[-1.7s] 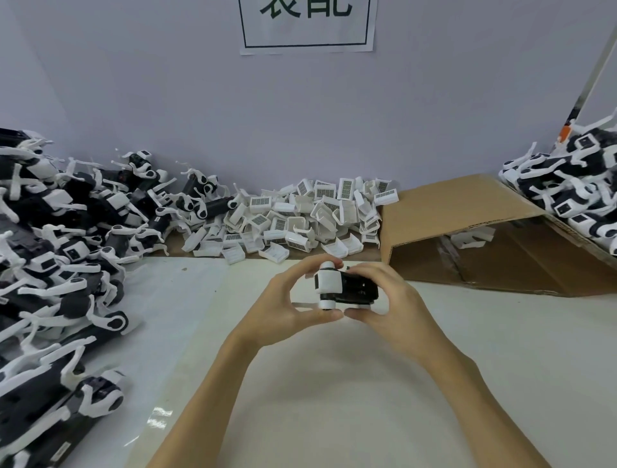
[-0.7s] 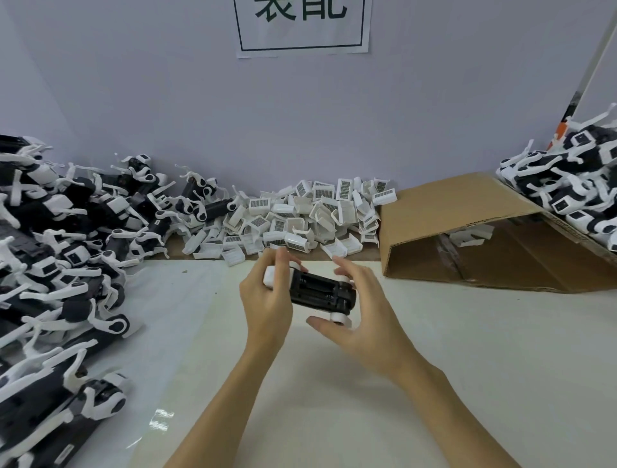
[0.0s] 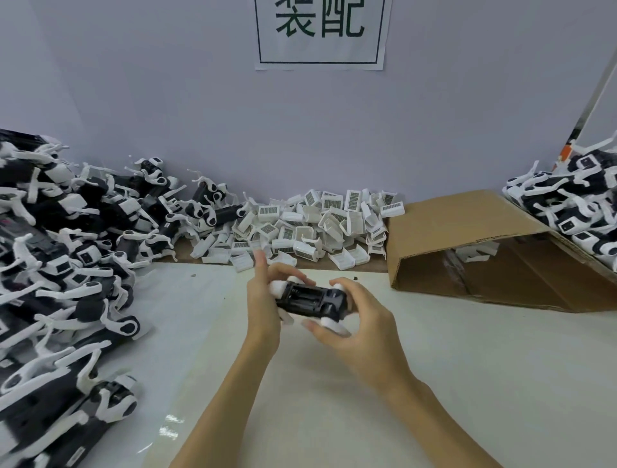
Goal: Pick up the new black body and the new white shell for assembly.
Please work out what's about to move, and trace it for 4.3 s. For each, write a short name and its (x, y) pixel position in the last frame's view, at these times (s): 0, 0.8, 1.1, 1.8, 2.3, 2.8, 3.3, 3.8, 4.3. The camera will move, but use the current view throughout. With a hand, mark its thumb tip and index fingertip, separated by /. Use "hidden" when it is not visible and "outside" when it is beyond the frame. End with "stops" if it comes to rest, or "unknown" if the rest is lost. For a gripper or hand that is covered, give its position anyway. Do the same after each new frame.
black toy robot dog body with white legs: (310, 300) (280, 287) (281, 287) (316, 303) (323, 311) (328, 318) stops
white plastic shell with grille: (359, 255) (348, 261) (360, 267) (389, 279) (374, 282) (384, 294) (378, 286) (330, 303) (332, 307)
left hand: (260, 247)/(303, 279) (254, 272)/(278, 285) (258, 273)/(278, 287) (301, 272)/(305, 286) (307, 277)/(310, 292) (312, 280)/(315, 295) (309, 277)/(315, 291) (298, 261)/(313, 286) (308, 265)/(320, 287)
right hand: (307, 321)/(328, 289) (336, 270)/(341, 270) (359, 270)/(362, 273) (384, 284)/(385, 271) (387, 274)/(377, 270) (382, 292)/(383, 306) (381, 291)/(369, 282) (336, 313)/(328, 283) (324, 339)/(331, 298)

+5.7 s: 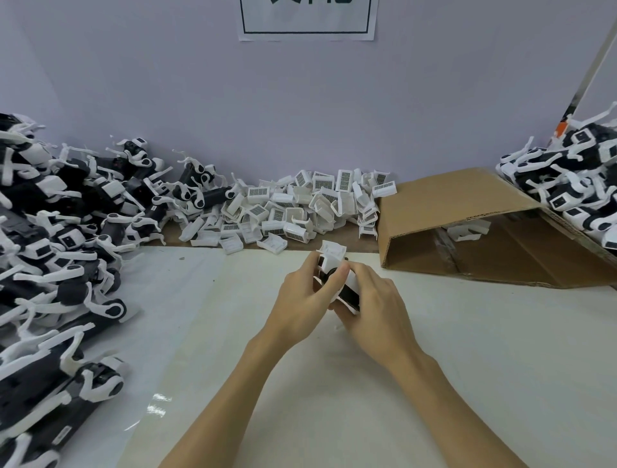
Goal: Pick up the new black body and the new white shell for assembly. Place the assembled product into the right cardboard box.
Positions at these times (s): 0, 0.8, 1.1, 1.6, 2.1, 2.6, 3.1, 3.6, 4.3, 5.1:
black toy robot dog body with white legs: (339, 289) (334, 281) (334, 280) (344, 274) (332, 282) (337, 277) (338, 266) (511, 108) hidden hidden
white plastic shell with grille: (350, 283) (339, 274) (333, 279) (347, 277) (336, 275) (339, 269) hidden hidden hidden hidden
left hand: (348, 263)/(340, 277) (318, 255)/(323, 251) (326, 267)/(318, 247) (338, 265)/(336, 245) (321, 245)/(327, 269) (324, 248)/(321, 277) (354, 275)/(329, 261) (273, 234)/(292, 243) (256, 257)/(246, 249) (162, 257)/(162, 260)
right hand: (330, 300)/(341, 267) (347, 274)/(339, 277) (333, 292)/(345, 263) (360, 264)/(372, 239) (338, 293)/(344, 261) (341, 292)/(348, 265) (348, 288)/(347, 254) (523, 134)/(486, 144) (345, 277)/(329, 280) (340, 279)/(326, 282)

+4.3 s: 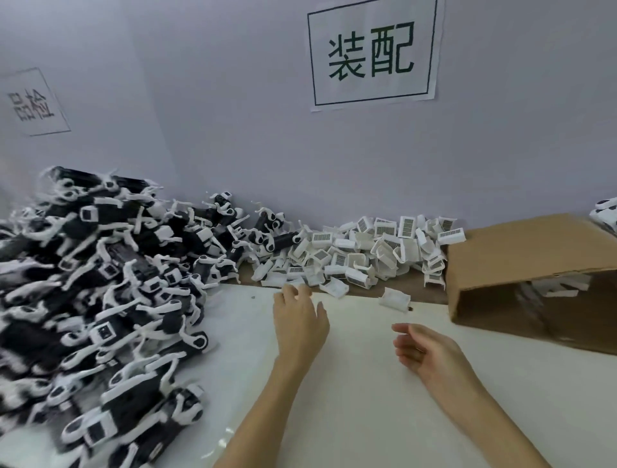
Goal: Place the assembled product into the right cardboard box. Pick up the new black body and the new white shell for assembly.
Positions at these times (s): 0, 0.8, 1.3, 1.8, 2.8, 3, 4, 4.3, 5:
black toy robot dog body with white legs: hidden (232, 273) (321, 259) (419, 316) (412, 303) (403, 315) (411, 326) (405, 323) (435, 328)
left hand: (318, 302)/(309, 293) (237, 296)/(237, 298) (296, 283)/(316, 280) (397, 329)/(410, 331) (384, 306)/(376, 295) (351, 284)/(379, 299) (388, 342)/(389, 292) (364, 308)/(378, 297) (438, 357)/(427, 316)
right hand: (408, 329)/(391, 331) (403, 331)/(388, 333) (415, 329)/(398, 328) (434, 310)/(421, 314) (423, 325)/(426, 294) (414, 342)/(419, 291) (465, 296)/(412, 311) (431, 319)/(421, 304) (421, 317)/(409, 313)

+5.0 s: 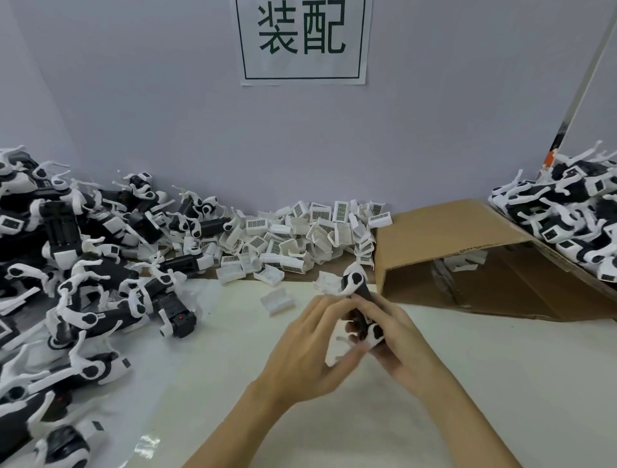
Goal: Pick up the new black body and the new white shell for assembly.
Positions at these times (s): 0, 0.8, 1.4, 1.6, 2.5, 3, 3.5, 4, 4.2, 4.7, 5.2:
black toy robot dog body with white legs: (362, 307) (321, 297) (228, 277) (225, 274) (308, 302) (326, 317) (320, 316) (322, 316) (322, 314) (324, 316) (335, 304)
white plastic shell with grille: (278, 302) (278, 302) (278, 302) (274, 306) (370, 285) (332, 303) (323, 303) (328, 306) (328, 305) (328, 307) (341, 304)
left hand: (365, 335)/(355, 296) (303, 276)/(299, 248) (207, 262)/(222, 274) (200, 263)/(216, 278) (287, 281)/(292, 298) (305, 288)/(311, 310) (303, 286)/(308, 306) (303, 286)/(309, 309) (302, 286)/(311, 306) (306, 284)/(310, 303) (332, 307)/(321, 286)
right hand: (350, 298)/(341, 295) (317, 322)/(318, 302) (266, 321)/(283, 275) (282, 317)/(280, 315) (366, 286)/(372, 274) (344, 298)/(334, 284) (338, 301)/(323, 284) (323, 325)/(327, 289) (318, 328)/(323, 289) (318, 327)/(321, 288) (336, 316)/(339, 296)

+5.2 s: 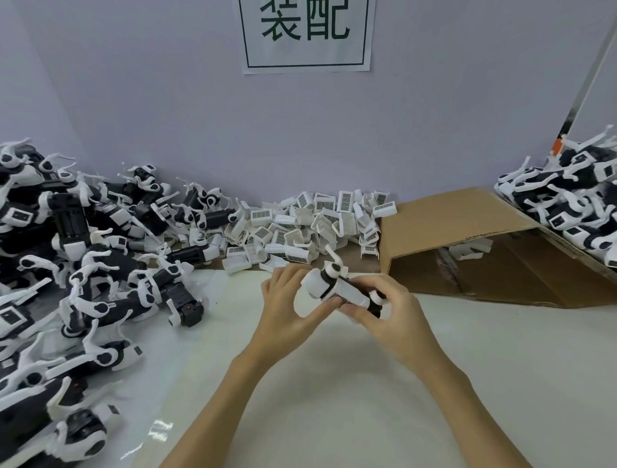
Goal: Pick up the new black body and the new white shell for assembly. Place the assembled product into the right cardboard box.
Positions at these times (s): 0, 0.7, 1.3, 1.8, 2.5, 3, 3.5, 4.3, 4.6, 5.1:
black toy robot dog body with white legs: (342, 290) (336, 291) (336, 288) (338, 291) (379, 234) (538, 152) stops
white plastic shell with grille: (348, 291) (340, 291) (342, 286) (344, 283) (386, 227) (547, 156) stops
black toy robot dog body with white legs: (183, 304) (183, 304) (183, 304) (183, 304) (183, 304) (183, 304) (189, 299) (349, 297) (347, 289) (349, 300)
left hand: (339, 295)/(328, 274) (329, 285)/(321, 283) (357, 296)/(320, 285) (326, 274)/(320, 284) (290, 268)/(307, 276) (241, 279)/(219, 263) (206, 312)/(208, 277) (339, 289)/(313, 257) (337, 290)/(325, 273) (305, 313)/(325, 266)
right hand: (342, 303)/(346, 284) (334, 312)/(344, 278) (346, 312)/(343, 285) (343, 307)/(346, 277) (381, 248)/(385, 246) (409, 261)/(405, 251) (370, 303)/(355, 300) (367, 283)/(351, 284) (365, 286)/(358, 274) (368, 287)/(351, 301)

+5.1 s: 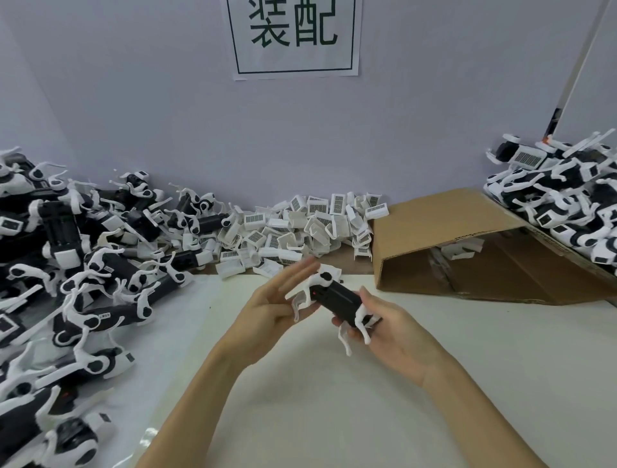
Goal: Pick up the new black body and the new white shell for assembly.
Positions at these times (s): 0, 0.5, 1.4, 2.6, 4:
black toy robot dog body with white legs: (340, 302) (335, 300) (352, 298) (317, 287) (292, 297)
white plastic shell with grille: (330, 272) (330, 272) (330, 272) (330, 272) (356, 296)
left hand: (297, 316)/(317, 268) (317, 296)/(324, 283) (334, 298)/(324, 268) (304, 274)/(296, 251) (289, 275)/(292, 290)
right hand: (359, 288)/(343, 303) (345, 302)/(353, 266) (342, 302)/(340, 292) (341, 299)/(332, 298) (361, 291)/(354, 298)

